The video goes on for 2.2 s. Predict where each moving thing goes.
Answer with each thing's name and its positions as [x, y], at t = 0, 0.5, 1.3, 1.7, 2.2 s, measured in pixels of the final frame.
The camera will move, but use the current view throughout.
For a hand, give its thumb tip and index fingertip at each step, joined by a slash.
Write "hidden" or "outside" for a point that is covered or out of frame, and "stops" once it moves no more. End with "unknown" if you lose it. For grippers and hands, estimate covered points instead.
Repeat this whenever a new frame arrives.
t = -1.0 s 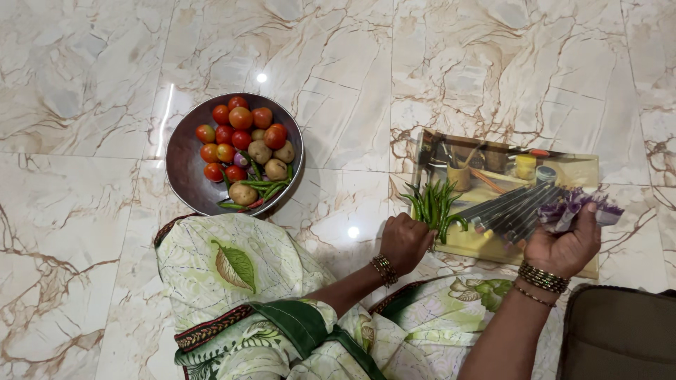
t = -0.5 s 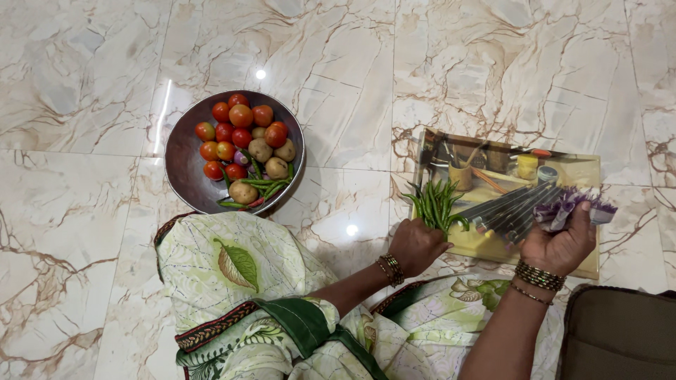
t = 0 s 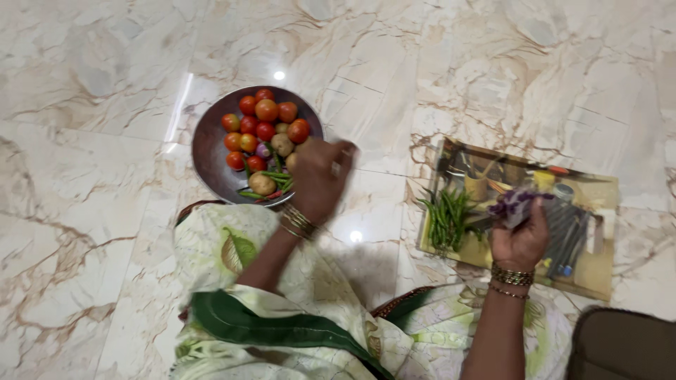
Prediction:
purple and white checked cloth: [518, 207] [383, 224] [402, 225] [428, 229] [411, 222]
green chili: hidden hidden [284, 152] [401, 211] hidden
left hand: [349, 157]/[350, 154] [267, 176]/[267, 170] [277, 164]/[276, 154] [390, 232]/[390, 223] [394, 242]/[397, 234]
right hand: [540, 200]/[534, 193] [394, 209]/[384, 208] [439, 207]/[399, 202] [466, 227]/[430, 201] [414, 225]/[412, 211]

